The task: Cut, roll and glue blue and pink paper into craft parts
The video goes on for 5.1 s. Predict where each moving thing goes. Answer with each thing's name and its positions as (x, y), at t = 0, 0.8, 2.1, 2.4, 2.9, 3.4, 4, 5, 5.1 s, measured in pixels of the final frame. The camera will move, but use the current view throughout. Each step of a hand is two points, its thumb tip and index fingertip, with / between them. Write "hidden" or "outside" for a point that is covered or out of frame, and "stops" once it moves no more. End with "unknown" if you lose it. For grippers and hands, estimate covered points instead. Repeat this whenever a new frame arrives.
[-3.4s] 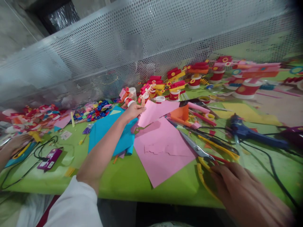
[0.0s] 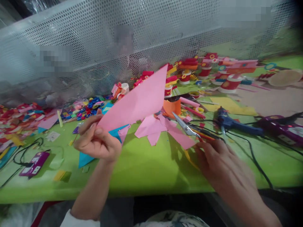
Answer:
square pink paper sheet: (138, 103) hidden (160, 145) (158, 147) (151, 144) (156, 144) (160, 143) (154, 145) (153, 145)
red-handled scissors: (194, 133) (187, 140) stops
yellow-handled scissors: (188, 151) (182, 150) stops
right hand: (196, 147)/(198, 149) (189, 145)/(202, 122) (182, 171)/(170, 166) (196, 173)/(183, 166) (184, 169)/(177, 161) (178, 177)/(169, 175) (186, 173)/(181, 170) (177, 170)/(171, 168) (175, 168)/(171, 167)

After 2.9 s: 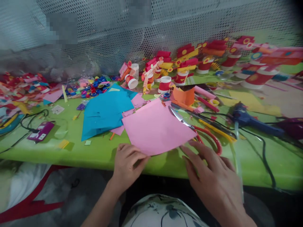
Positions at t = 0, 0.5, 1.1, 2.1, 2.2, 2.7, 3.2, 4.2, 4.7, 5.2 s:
square pink paper sheet: (155, 129) (161, 129) (164, 129) (157, 131) (156, 130) (155, 130) (156, 130) (157, 131) (158, 132) (160, 126)
left hand: (148, 155)/(148, 159) (166, 165)/(166, 161) (155, 157)/(158, 148) (138, 153)/(141, 154) (137, 153)/(139, 154) (136, 150)/(133, 154) (136, 147)/(132, 153) (138, 151)/(133, 157) (131, 152)/(132, 155) (138, 151)/(138, 146)
right hand: (187, 156)/(181, 147) (179, 162)/(170, 159) (188, 159)/(184, 156) (179, 155)/(173, 153) (178, 153)/(173, 152) (173, 145)/(173, 146) (174, 145)/(174, 145) (180, 151)/(177, 143) (187, 158)/(184, 154) (187, 146)/(187, 144)

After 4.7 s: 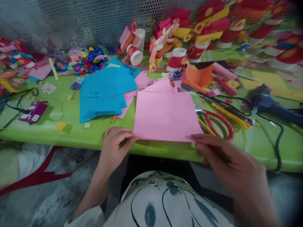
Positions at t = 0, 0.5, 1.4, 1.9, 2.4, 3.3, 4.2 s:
square pink paper sheet: (167, 117) (169, 110) (167, 116) (168, 113) (168, 113) (168, 115) (165, 115)
left hand: (135, 136)/(136, 140) (142, 135)/(143, 131) (139, 133)/(134, 133) (141, 136)/(149, 140) (141, 132)/(144, 130) (142, 136)/(145, 132) (138, 134)/(141, 132)
right hand: (197, 144)/(194, 140) (199, 132)/(198, 130) (190, 134)/(194, 131) (195, 132)/(197, 127) (195, 133)/(196, 128) (196, 134)/(193, 131) (194, 143)/(187, 135)

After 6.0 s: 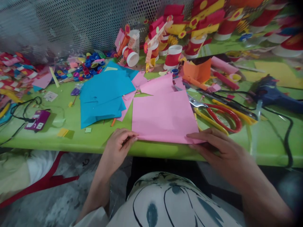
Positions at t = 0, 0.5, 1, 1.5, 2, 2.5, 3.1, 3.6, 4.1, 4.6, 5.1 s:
square pink paper sheet: (163, 117) (161, 117) (161, 117) (158, 117) (159, 116) (159, 116) (159, 115) (160, 117) (155, 110) (152, 112) (158, 106)
left hand: (136, 137)/(139, 136) (136, 136)/(136, 140) (138, 137)/(140, 130) (138, 133)/(140, 136) (137, 131)/(138, 134) (138, 132)/(141, 130) (127, 129)/(128, 124) (137, 134)/(140, 125) (133, 135)/(132, 128) (134, 141)/(133, 145) (136, 134)/(131, 108)
right hand: (192, 142)/(186, 137) (191, 141)/(188, 139) (188, 135)/(189, 135) (187, 134)/(188, 134) (186, 130)/(189, 130) (174, 137)/(169, 131) (172, 136)/(166, 131) (176, 139)/(168, 133) (176, 136)/(165, 130) (165, 139)/(157, 130) (157, 133)/(148, 129)

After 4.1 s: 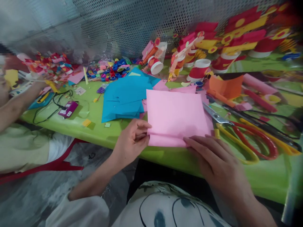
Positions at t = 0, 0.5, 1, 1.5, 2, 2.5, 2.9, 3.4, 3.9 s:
square pink paper sheet: (177, 118) (173, 119) (181, 114) (180, 117) (177, 117) (177, 118) (181, 114) (180, 114) (169, 104)
left hand: (151, 138)/(151, 131) (151, 143)/(150, 146) (155, 137)/(153, 112) (160, 137)/(159, 122) (159, 134)/(158, 134) (160, 139)/(160, 136) (155, 137)/(156, 123) (155, 132)/(157, 125) (142, 121)/(137, 118)
right hand: (194, 149)/(184, 139) (182, 149)/(176, 138) (175, 141)/(166, 134) (171, 140)/(166, 134) (174, 139)/(167, 133) (171, 142)/(167, 133) (170, 140)/(164, 132) (167, 139)/(162, 132) (185, 151)/(190, 130)

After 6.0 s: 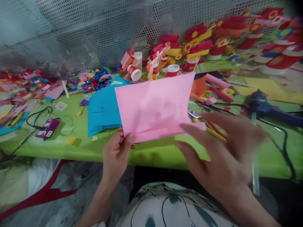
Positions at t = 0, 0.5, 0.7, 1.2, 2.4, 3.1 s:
square pink paper sheet: (155, 108) (156, 110) (156, 111) (158, 118) (155, 116) (142, 112)
left hand: (135, 135)/(134, 137) (134, 137)/(134, 142) (134, 136)/(134, 142) (133, 139)/(133, 145) (133, 136)/(134, 135) (131, 135)/(123, 129)

